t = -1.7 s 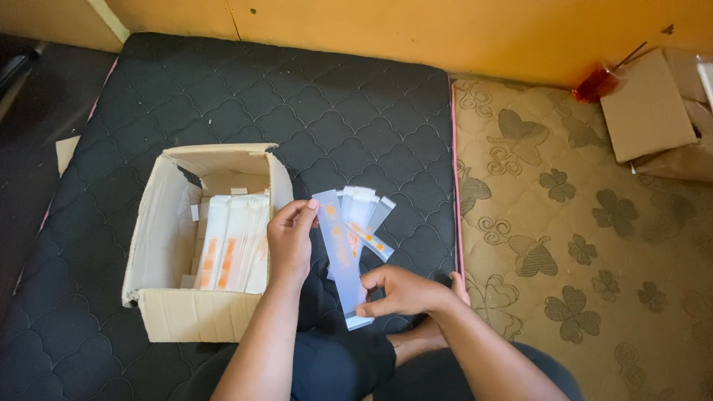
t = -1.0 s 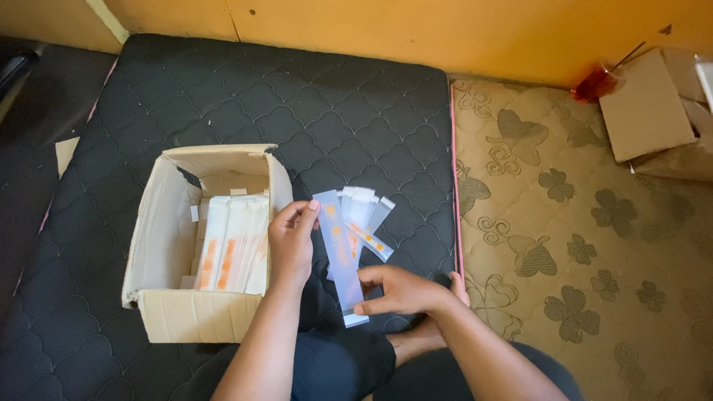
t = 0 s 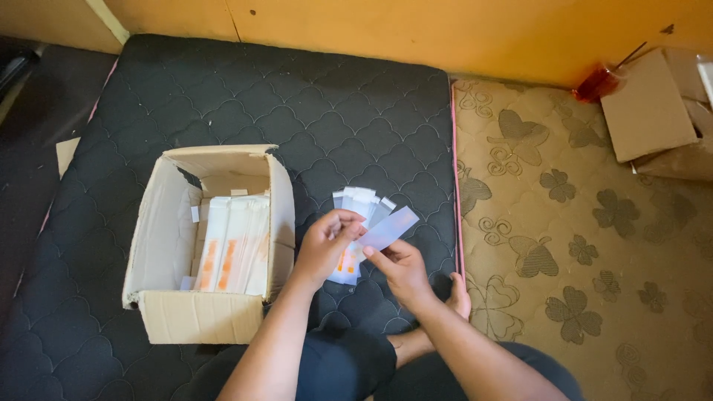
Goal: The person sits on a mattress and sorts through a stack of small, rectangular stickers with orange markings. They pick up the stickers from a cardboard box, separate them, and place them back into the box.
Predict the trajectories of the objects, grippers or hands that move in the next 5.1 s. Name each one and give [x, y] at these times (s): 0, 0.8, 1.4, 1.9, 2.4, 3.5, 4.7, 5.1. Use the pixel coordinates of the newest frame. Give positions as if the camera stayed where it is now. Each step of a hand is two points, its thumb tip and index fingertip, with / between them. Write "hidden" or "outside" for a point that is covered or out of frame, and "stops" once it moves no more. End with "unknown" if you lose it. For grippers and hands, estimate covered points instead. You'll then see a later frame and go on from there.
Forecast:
translucent strip with orange markings: [373, 237] [398, 226] [406, 216] [406, 213] [396, 210] [371, 207] [363, 202] [366, 200]
left hand: [361, 223]/[363, 218] [375, 240]/[373, 233] [357, 239]/[356, 232] [346, 231]/[347, 225] [336, 220]/[337, 217] [312, 207]/[312, 202] [302, 203]/[303, 193] [313, 206]/[310, 194]
right hand: [362, 250]/[365, 239] [379, 236]/[381, 233] [402, 223]/[401, 222] [428, 212]/[423, 209] [436, 209]/[429, 214] [428, 212]/[427, 204] [422, 219]/[420, 202] [423, 213]/[423, 201]

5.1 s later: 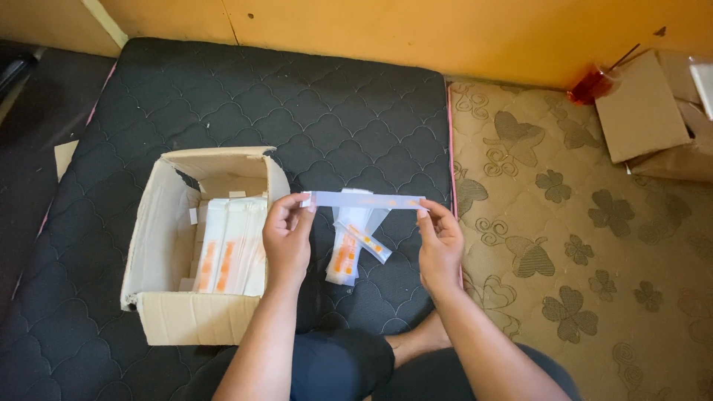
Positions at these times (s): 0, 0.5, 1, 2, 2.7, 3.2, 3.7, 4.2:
translucent strip with orange markings: [363, 200] [362, 207] [358, 212] [359, 215] [364, 216] [367, 214] [370, 216] [376, 218]
right hand: [420, 214]/[419, 201] [421, 212]/[418, 206] [422, 211]/[416, 210] [423, 214]/[416, 217] [421, 213]/[414, 215] [429, 210]/[420, 210] [399, 220]/[401, 207] [408, 217]/[406, 213]

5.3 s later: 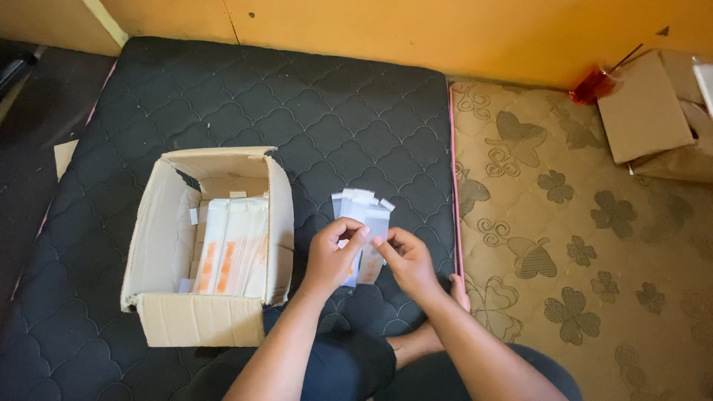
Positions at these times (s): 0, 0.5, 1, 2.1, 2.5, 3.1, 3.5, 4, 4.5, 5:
translucent strip with orange markings: [373, 243] [350, 254] [336, 244] [335, 243] [334, 241] [345, 227] [365, 234] [353, 224] [335, 228] [358, 227]
narrow strip with orange markings: [369, 242] [369, 242] [369, 242] [369, 242] [369, 242] [371, 243] [371, 243] [372, 244] [374, 211] [337, 241]
left hand: [368, 230]/[368, 234] [335, 214]/[339, 219] [315, 204]/[318, 209] [314, 204]/[316, 208] [311, 202]/[313, 204] [321, 204]/[314, 189] [364, 241]/[359, 237] [345, 244]/[344, 238] [323, 241]/[320, 237] [317, 256]/[312, 252]
right hand: [376, 239]/[377, 245] [351, 282]/[361, 283] [349, 303]/[353, 300] [353, 313]/[350, 302] [354, 310]/[352, 302] [363, 259]/[360, 246] [369, 247]/[369, 234] [379, 260]/[375, 246] [393, 233]/[387, 224] [344, 264]/[339, 245]

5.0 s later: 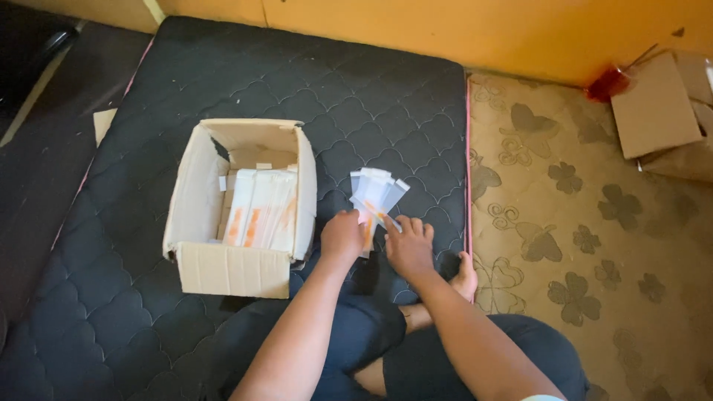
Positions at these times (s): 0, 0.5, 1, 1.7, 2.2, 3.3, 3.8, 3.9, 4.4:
narrow strip with orange markings: [382, 216] [414, 223] stops
translucent strip with orange markings: hidden hidden hidden [269, 156] [416, 208] [442, 212] [440, 211] [430, 204] [419, 195]
left hand: [365, 226]/[360, 222] [248, 163]/[249, 163] [269, 202]/[272, 204] [277, 156]/[267, 151] [400, 206]/[404, 208] [433, 214]/[427, 215] [410, 206]/[403, 205] [399, 200]/[391, 200] [388, 189]/[380, 191]
right hand: [388, 237]/[386, 219] [313, 186]/[305, 173] [307, 215]/[306, 218] [320, 199]/[325, 202] [438, 210]/[430, 214] [430, 215]/[427, 220] [444, 207]/[443, 213] [452, 203]/[451, 213] [477, 201]/[464, 196]

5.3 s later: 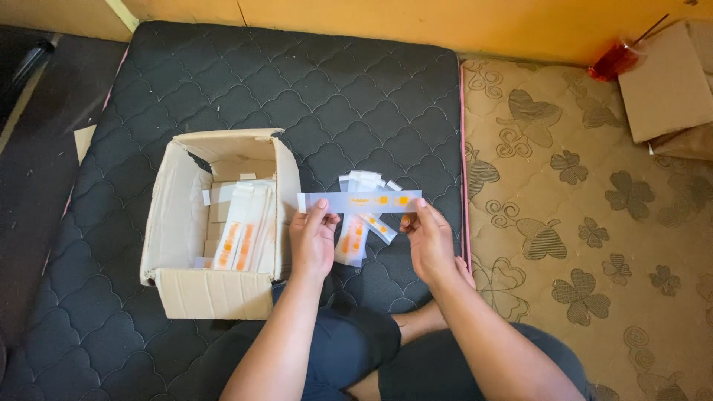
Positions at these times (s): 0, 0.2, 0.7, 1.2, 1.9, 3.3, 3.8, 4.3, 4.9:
translucent strip with orange markings: [360, 202] [359, 202] [358, 202] [357, 202] [357, 201] [377, 232] [361, 219] [358, 190] [361, 189]
left hand: [324, 198]/[319, 203] [324, 199]/[318, 204] [323, 199]/[318, 203] [322, 198]/[318, 202] [322, 198]/[317, 199] [368, 220]/[368, 220] [346, 190]/[348, 190] [344, 160]/[346, 158] [346, 156]/[347, 155]
right hand: [421, 202]/[409, 195] [420, 202]/[407, 195] [420, 203]/[407, 196] [419, 202]/[406, 197] [418, 201]/[404, 198] [379, 225]/[379, 233] [364, 241]/[367, 245] [360, 254]/[360, 244] [363, 252]/[363, 242]

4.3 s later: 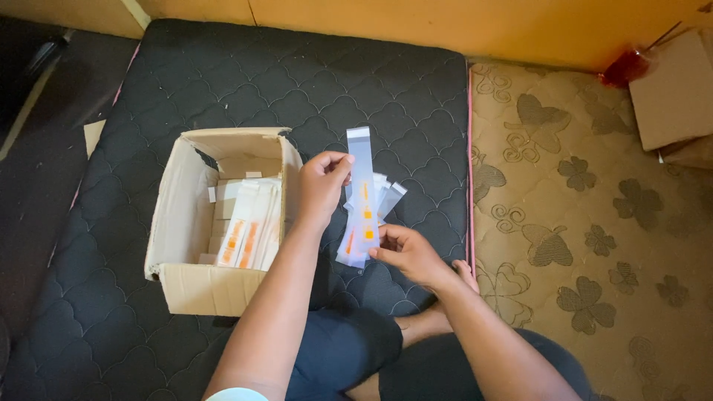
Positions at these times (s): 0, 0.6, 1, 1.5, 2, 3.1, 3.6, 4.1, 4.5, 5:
translucent strip with orange markings: [364, 189] [366, 189] [366, 189] [371, 193] [400, 214] [404, 200] [397, 202] stops
left hand: [350, 159]/[353, 158] [353, 156]/[354, 155] [354, 158]/[355, 156] [359, 161]/[360, 159] [361, 208]/[366, 210] [341, 205]/[342, 202] [334, 202]/[336, 201] stops
right hand: [364, 254]/[365, 244] [367, 252]/[367, 242] [367, 254]/[367, 243] [368, 248]/[366, 236] [375, 225]/[377, 212] [435, 199]/[425, 202] [429, 203]/[421, 206] stops

